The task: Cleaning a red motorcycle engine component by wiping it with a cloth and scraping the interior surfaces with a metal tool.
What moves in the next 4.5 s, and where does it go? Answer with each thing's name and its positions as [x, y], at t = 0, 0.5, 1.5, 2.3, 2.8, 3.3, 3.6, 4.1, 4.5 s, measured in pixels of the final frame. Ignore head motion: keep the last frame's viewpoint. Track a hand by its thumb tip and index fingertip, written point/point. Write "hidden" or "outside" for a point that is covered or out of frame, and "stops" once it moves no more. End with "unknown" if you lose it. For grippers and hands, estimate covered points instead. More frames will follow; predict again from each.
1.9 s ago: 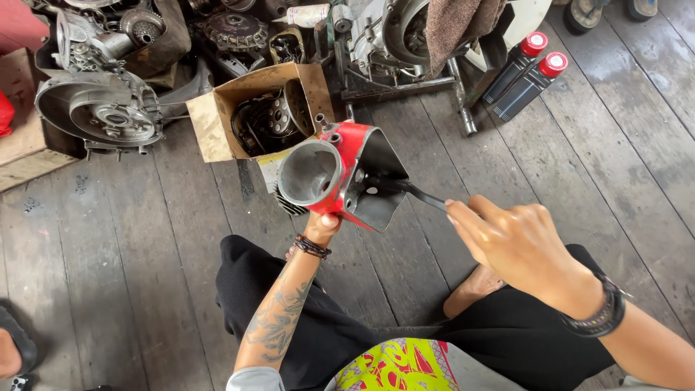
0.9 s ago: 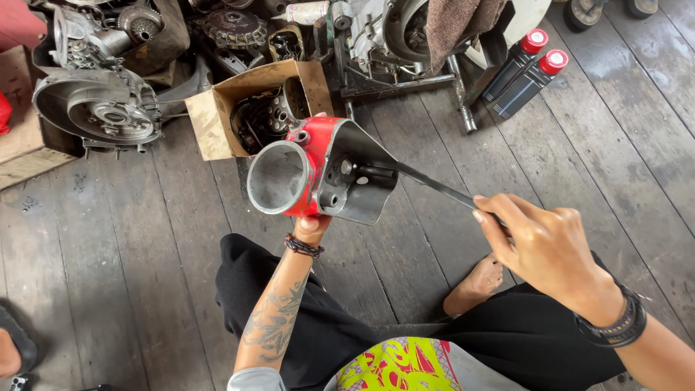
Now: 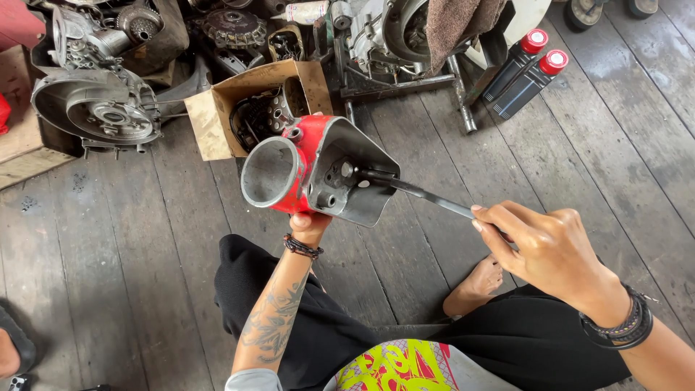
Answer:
red metal engine housing: [323, 169] [325, 169] [325, 170] [321, 169] [323, 177] [337, 193] [329, 191] [326, 183] [337, 176]
black long-handled wire brush: [433, 198] [439, 198] [445, 206] [448, 202] [447, 200] [438, 222] [438, 218] [409, 235] [425, 209]
left hand: [307, 218]/[312, 168] [307, 216]/[313, 171] [304, 214]/[315, 165] [299, 220]/[311, 167] [306, 225]/[317, 158] [305, 203]/[358, 136] [283, 204]/[352, 128] [265, 201]/[339, 123] [282, 177]/[313, 149]
right hand: [486, 216]/[486, 216] [492, 215]/[493, 216] [499, 225]/[505, 227] [492, 222]/[498, 220] [497, 221]/[500, 218] [465, 230]/[463, 225] [464, 226]/[461, 224] [439, 242]/[436, 238] [456, 220]/[456, 217]

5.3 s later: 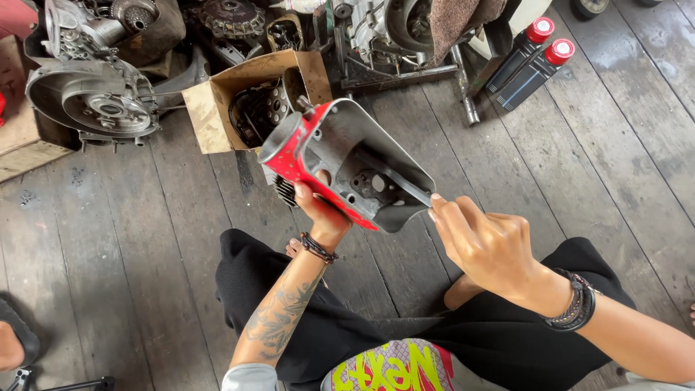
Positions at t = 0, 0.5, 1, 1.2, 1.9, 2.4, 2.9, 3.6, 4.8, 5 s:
red metal engine housing: [346, 165] [353, 167] [353, 172] [346, 167] [353, 175] [355, 173] [354, 172] [367, 176] [374, 185] [362, 178]
black long-handled wire brush: [422, 195] [425, 197] [429, 200] [441, 210] [437, 209] [453, 201] [445, 199] [447, 196] [445, 185] [446, 189]
left hand: [289, 181]/[317, 191] [294, 181]/[323, 195] [308, 193]/[330, 175] [298, 192]/[325, 190] [341, 200]/[348, 177] [344, 194]/[347, 167] [348, 194]/[349, 168] [361, 191]/[359, 163] [368, 187]/[372, 165] [346, 180]/[358, 167]
right hand: [443, 206]/[445, 211] [445, 206]/[449, 212] [453, 213]/[454, 205] [462, 218]/[462, 210] [459, 219]/[460, 216] [471, 201]/[471, 201] [450, 196]/[469, 200] [449, 193]/[469, 196] [455, 188]/[477, 194] [455, 188]/[477, 196]

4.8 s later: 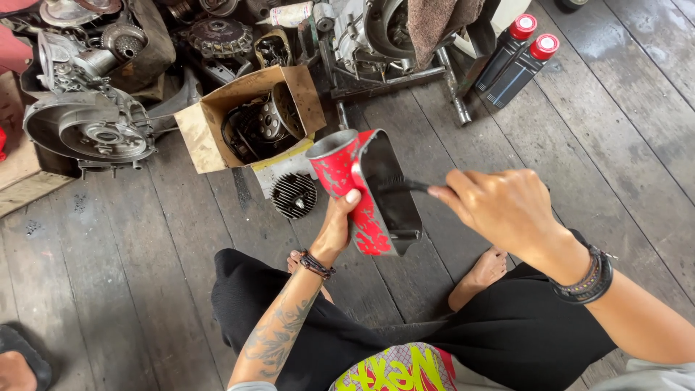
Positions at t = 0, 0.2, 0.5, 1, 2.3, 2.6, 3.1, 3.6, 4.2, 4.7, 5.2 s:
red metal engine housing: [365, 191] [353, 184] [349, 186] [359, 192] [360, 195] [354, 196] [368, 211] [377, 210] [372, 211] stops
black long-handled wire brush: [432, 188] [434, 192] [446, 198] [452, 199] [457, 183] [448, 184] [434, 173] [441, 163] [438, 182] [428, 221] [431, 220]
left hand: [358, 193]/[362, 171] [337, 188]/[349, 174] [299, 174]/[325, 181] [309, 172]/[330, 187] [309, 175]/[338, 185] [304, 149]/[344, 165] [338, 161]/[364, 176] [346, 168]/[360, 177] [342, 171]/[357, 181] stops
right hand: [441, 190]/[465, 195] [442, 190]/[465, 196] [455, 192]/[479, 198] [460, 194]/[482, 203] [466, 185]/[481, 199] [454, 174]/[464, 200] [446, 169]/[457, 199] [450, 157]/[460, 191] [445, 174]/[458, 201] [438, 209]/[454, 226] [443, 207]/[452, 224]

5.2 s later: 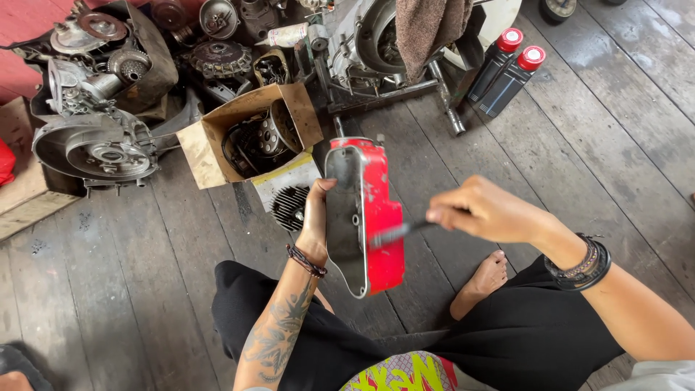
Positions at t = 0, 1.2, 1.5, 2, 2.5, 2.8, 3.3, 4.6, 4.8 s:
red metal engine housing: [364, 216] [360, 205] [358, 204] [371, 185] [367, 192] [374, 195] [385, 214] stops
black long-handled wire brush: [422, 224] [425, 215] [426, 239] [441, 177] [442, 184] [444, 176] [433, 182] [447, 167] [453, 160]
left hand: [332, 181]/[348, 187] [326, 173]/[344, 176] [327, 166]/[346, 173] [321, 165]/[347, 173] [319, 163]/[359, 167] [328, 170]/[355, 179] [371, 189]/[372, 191] [368, 193]/[381, 198] [364, 194]/[376, 199]
right hand: [433, 210]/[443, 227] [435, 204]/[440, 221] [432, 220]/[449, 236] [449, 167]/[462, 199] [449, 169]/[463, 202] [456, 167]/[463, 189] [429, 182]/[434, 178] [429, 163]/[441, 164] [435, 160]/[448, 158]

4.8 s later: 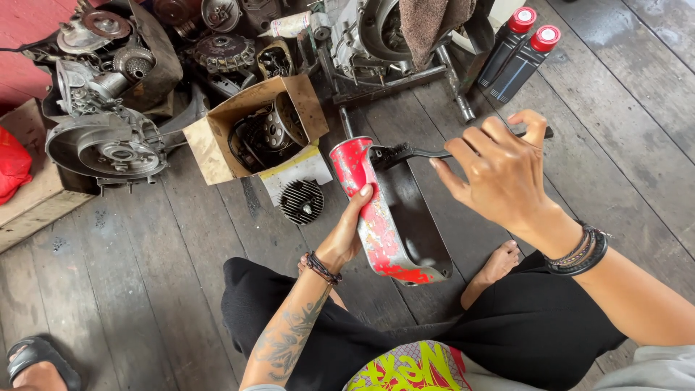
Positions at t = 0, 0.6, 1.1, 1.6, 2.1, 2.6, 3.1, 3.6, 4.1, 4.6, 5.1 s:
red metal engine housing: [390, 213] [395, 218] [392, 219] [383, 211] [394, 213] [384, 214] [389, 217] [383, 212] [390, 219] [392, 228] [395, 228]
black long-handled wire brush: [456, 151] [446, 163] [454, 156] [466, 140] [453, 154] [473, 140] [440, 155] [446, 145] [446, 171] [450, 174] [450, 181]
left hand: [367, 189]/[381, 192] [374, 191]/[388, 196] [367, 191]/[381, 197] [354, 184]/[372, 190] [363, 184]/[381, 190] [350, 186]/[374, 190] [357, 192]/[376, 198] [352, 192]/[371, 197] [361, 200]/[381, 202] [365, 200]/[381, 209] [371, 199]/[388, 208]
right hand: [437, 151]/[451, 149] [426, 164]/[438, 161] [436, 154]/[450, 150] [441, 141]/[457, 139] [428, 155]/[443, 151] [447, 140]/[464, 143] [439, 155]/[452, 165] [453, 150]/[466, 158] [432, 164]/[452, 165] [434, 172]/[455, 172] [434, 178]/[455, 180]

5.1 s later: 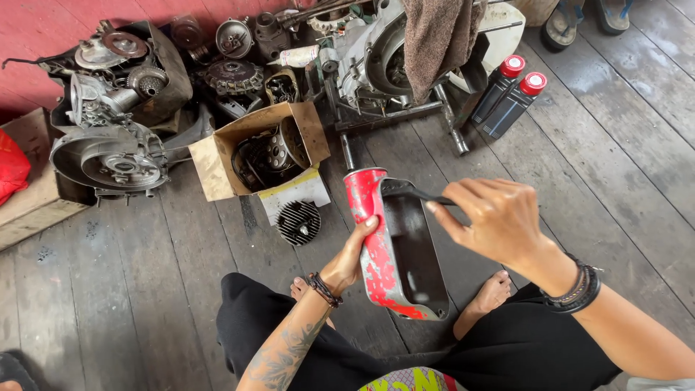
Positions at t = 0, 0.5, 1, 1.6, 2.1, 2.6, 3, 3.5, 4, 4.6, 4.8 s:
red metal engine housing: [394, 245] [395, 244] [388, 239] [395, 238] [385, 239] [362, 223] [366, 218] [370, 218] [368, 209] [361, 214] [361, 213]
black long-handled wire brush: [451, 201] [453, 204] [455, 196] [452, 202] [460, 198] [407, 223] [398, 232] [421, 219] [412, 217] [425, 203] [417, 218]
left hand: [373, 217]/[387, 226] [371, 215]/[387, 227] [373, 217]/[381, 218] [387, 220]/[387, 213] [365, 217]/[376, 224] [338, 239]/[354, 233] [354, 254]/[368, 169] [370, 263]/[359, 186] [356, 259]/[347, 202] [372, 260]/[345, 169] [370, 260]/[342, 168]
right hand: [436, 198]/[455, 200] [436, 200]/[456, 204] [445, 192]/[462, 193] [437, 202]/[453, 204] [450, 196]/[467, 197] [414, 228]/[413, 230] [405, 231]/[408, 236] [420, 220]/[425, 220] [419, 220]/[423, 218] [427, 210]/[432, 207] [423, 221]/[428, 217]

